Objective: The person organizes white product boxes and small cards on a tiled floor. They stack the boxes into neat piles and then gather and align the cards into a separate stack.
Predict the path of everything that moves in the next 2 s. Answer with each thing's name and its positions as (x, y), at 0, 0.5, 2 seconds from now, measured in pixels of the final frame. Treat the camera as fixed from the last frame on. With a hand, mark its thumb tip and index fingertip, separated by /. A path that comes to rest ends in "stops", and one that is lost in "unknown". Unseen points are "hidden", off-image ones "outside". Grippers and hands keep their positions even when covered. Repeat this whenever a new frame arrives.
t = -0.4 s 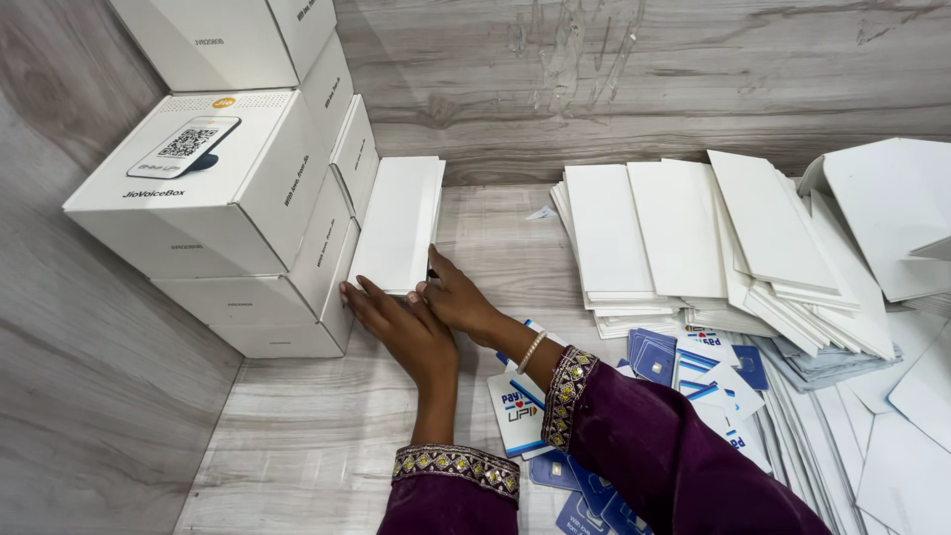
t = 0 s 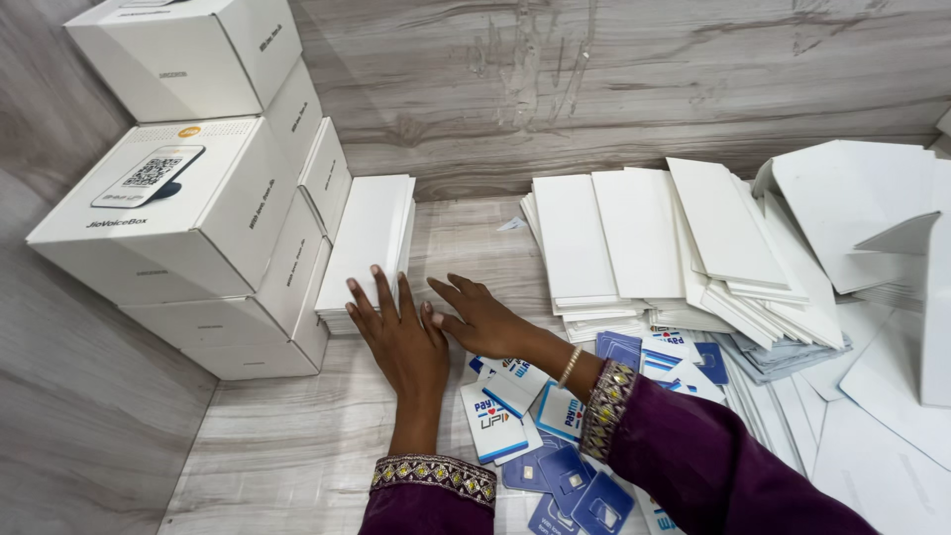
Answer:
white paper envelope: (572, 236) (572, 236) (564, 283)
left hand: (426, 302)/(397, 275) (433, 274)/(410, 232) (562, 322)/(528, 290)
right hand: (434, 322)/(430, 279) (616, 317)/(606, 309) (677, 270)/(720, 230)

